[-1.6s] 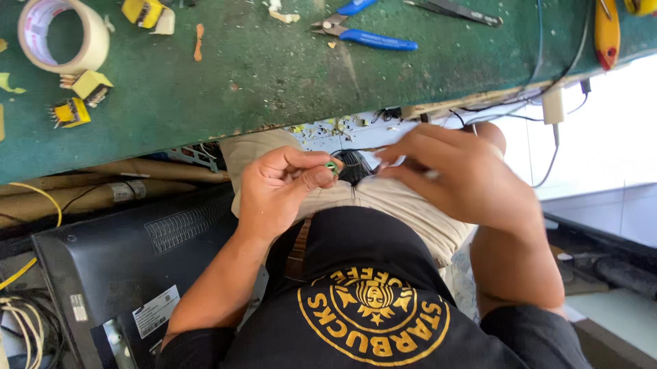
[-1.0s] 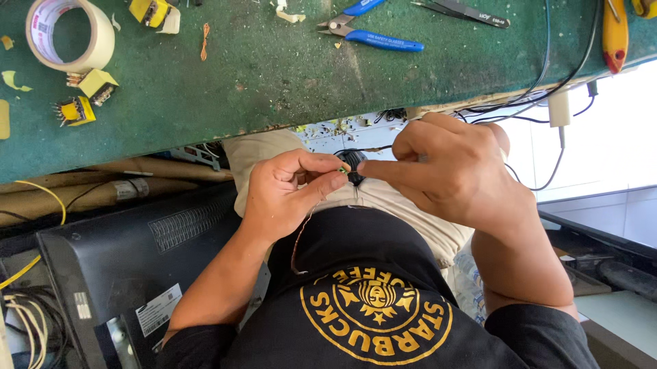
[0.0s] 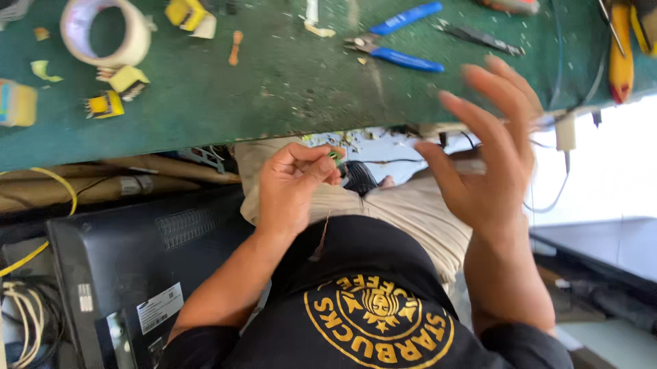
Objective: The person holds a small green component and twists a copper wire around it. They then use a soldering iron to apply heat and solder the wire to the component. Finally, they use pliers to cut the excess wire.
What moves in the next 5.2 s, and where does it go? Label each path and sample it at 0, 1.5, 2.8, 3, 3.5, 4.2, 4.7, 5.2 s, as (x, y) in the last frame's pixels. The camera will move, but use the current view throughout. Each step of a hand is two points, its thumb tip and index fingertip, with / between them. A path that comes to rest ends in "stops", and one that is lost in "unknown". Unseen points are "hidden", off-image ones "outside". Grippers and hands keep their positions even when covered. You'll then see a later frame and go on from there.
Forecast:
small green toroid core: (335, 156) (317, 139) (373, 188) (369, 179) (368, 182) (366, 180) (375, 182) (367, 175)
thin copper wire strand: (324, 231) (337, 167) (346, 240) (351, 235) (360, 229) (351, 235) (345, 246) (374, 176)
left hand: (333, 163)/(327, 160) (312, 145)/(309, 130) (375, 197)/(370, 176) (372, 192)/(366, 175) (372, 190)/(365, 173) (366, 192)/(361, 173) (371, 191)/(371, 175) (364, 186)/(366, 173)
right hand: (416, 148)/(441, 116) (376, 218)/(377, 229) (398, 181)/(387, 184) (395, 178)/(383, 181) (389, 177)/(380, 175) (390, 181)/(378, 176) (390, 187)/(382, 182) (387, 187)/(382, 176)

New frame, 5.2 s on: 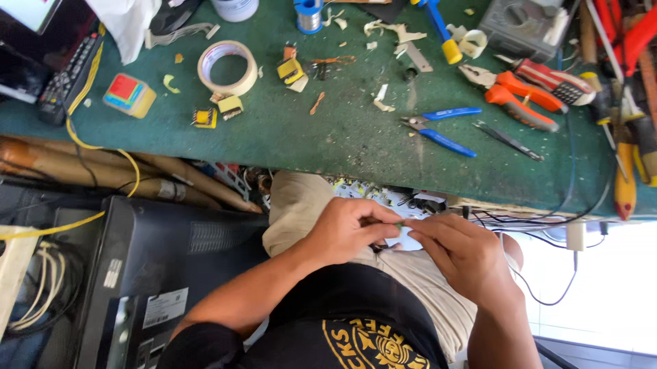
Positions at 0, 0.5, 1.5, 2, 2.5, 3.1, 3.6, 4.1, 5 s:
small green toroid core: (399, 224) (389, 214) (365, 177) hidden hidden (367, 52) (392, 58) stops
thin copper wire strand: (408, 225) (405, 223) (425, 169) hidden hidden (513, 318) (454, 253) (485, 230) (403, 215)
left hand: (397, 232)/(399, 223) (389, 223)/(390, 209) (372, 184)/(366, 170) unknown
right hand: (418, 236)/(416, 226) (424, 236)/(419, 220) (460, 224)/(450, 229) (416, 248)/(399, 247) (577, 310)/(563, 300) (543, 338)/(528, 333) (505, 266)/(500, 261) (535, 242)/(532, 240) (429, 217)/(414, 217)

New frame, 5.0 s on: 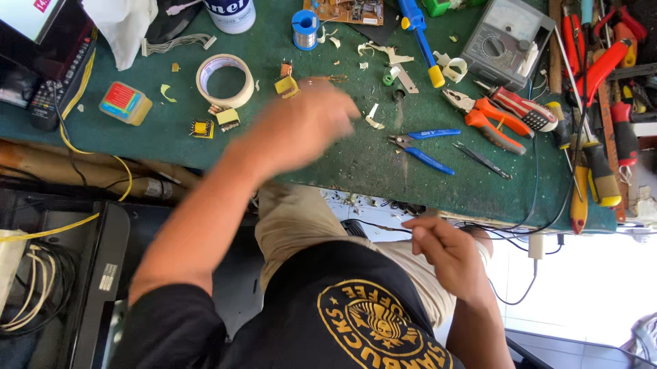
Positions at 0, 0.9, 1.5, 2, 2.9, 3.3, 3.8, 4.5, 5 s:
thin copper wire strand: (395, 228) (403, 219) (405, 189) (407, 159) (409, 180) (414, 173) (412, 176) (423, 156) (431, 141)
copper wire bundle: hidden (314, 109) (359, 118) (380, 136) (398, 157) (407, 171) (406, 177) (404, 150) (403, 132)
left hand: (339, 126)/(355, 117) (311, 122)/(307, 118) (359, 135)/(359, 130) (387, 150)/(389, 136) (397, 159)/(404, 163) (403, 177)/(409, 183) (406, 184)/(402, 191) (391, 160)/(396, 167) (407, 146)/(417, 144)
right hand: (419, 231)/(405, 230) (435, 225)/(427, 217) (457, 197)/(441, 185) (411, 181)/(402, 173) (425, 179)/(424, 178) (422, 176)/(423, 162) (422, 181)/(416, 175) (437, 171)/(436, 166) (440, 161)/(445, 147)

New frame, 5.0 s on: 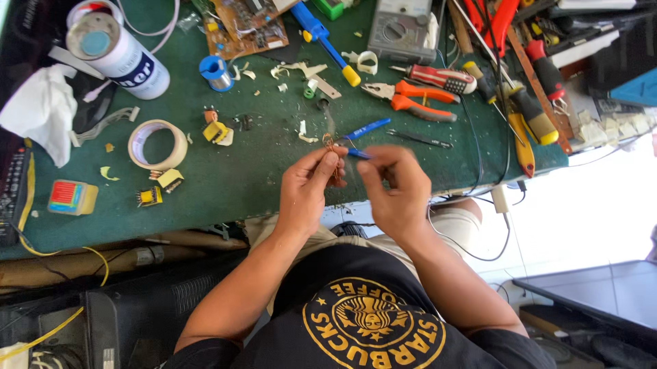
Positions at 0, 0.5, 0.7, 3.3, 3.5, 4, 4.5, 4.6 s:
thin copper wire strand: (350, 147) (342, 176) (339, 187) hidden hidden hidden (364, 125) (356, 118)
copper wire bundle: (330, 142) (314, 152) (274, 126) hidden hidden hidden (341, 130) (338, 127)
left hand: (333, 156)/(343, 151) (329, 159)/(334, 155) (297, 146)/(290, 139) (305, 158)/(312, 163) (347, 185)/(350, 173) (364, 176)/(364, 169) (333, 142)/(340, 139) (334, 139)/(341, 134)
right hand: (362, 163)/(360, 150) (347, 182)/(354, 165) (393, 216)/(385, 208) (406, 197)/(393, 190) (403, 183)/(375, 172) (387, 163)/(375, 165) (383, 127)/(382, 119) (378, 130)/(375, 122)

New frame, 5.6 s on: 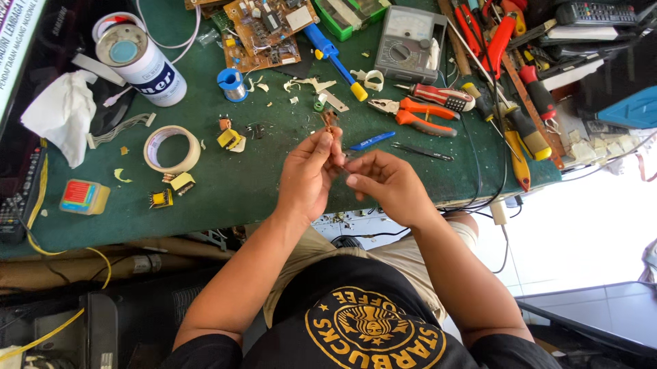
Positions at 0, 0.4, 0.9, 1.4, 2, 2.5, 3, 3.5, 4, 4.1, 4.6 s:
thin copper wire strand: (343, 169) hidden hidden hidden (370, 180) (352, 209) hidden hidden hidden hidden hidden
copper wire bundle: (330, 120) (374, 161) (359, 185) (341, 140) (381, 194) (367, 190) (357, 202) (354, 187) (354, 176) (357, 172) (372, 165)
left hand: (327, 136)/(338, 132) (358, 168)/(366, 167) (357, 193)/(363, 188) (342, 161)/(346, 159) (350, 193)/(361, 195) (340, 195)/(346, 196) (345, 201)/(346, 205) (342, 191)/(334, 202) (347, 187)/(352, 184) (351, 184)/(356, 184) (354, 183)/(359, 175)
right hand: (348, 181)/(349, 164) (361, 175)/(365, 151) (364, 181)/(369, 176) (337, 223)/(335, 193) (395, 169)/(390, 170) (367, 220)/(365, 219) (367, 216)/(362, 218) (353, 196)/(363, 208) (360, 178)/(358, 182) (364, 177)/(360, 183) (364, 175)/(364, 179)

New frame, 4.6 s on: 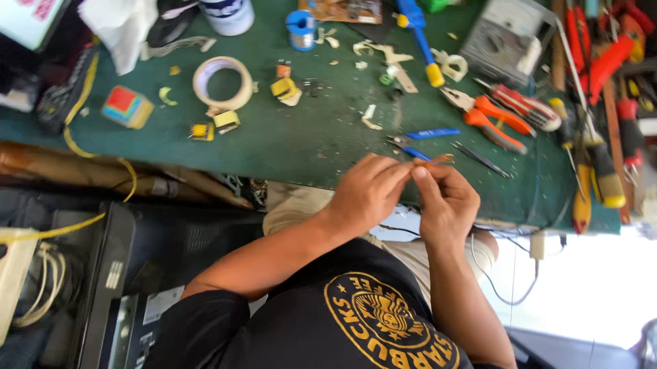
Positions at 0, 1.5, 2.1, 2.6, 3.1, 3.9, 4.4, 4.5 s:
copper wire bundle: (435, 161) (262, 44) (273, 69) stops
yellow transformer: (283, 88) (283, 88) (286, 97) (286, 75) (287, 53) stops
small copper coil bobbin: (214, 112) (214, 112) (214, 112) (214, 112) (214, 112) (214, 112) (259, 133) (269, 137)
left hand: (409, 174)/(418, 167) (259, 64)/(256, 70) (293, 108)/(283, 76) unknown
right hand: (421, 168)/(418, 172) (414, 153)/(419, 139) (422, 155)/(426, 149) (427, 152)/(428, 147) (431, 152)/(432, 148) (426, 154)/(427, 151) (423, 154)/(427, 151) (434, 156)/(438, 152)

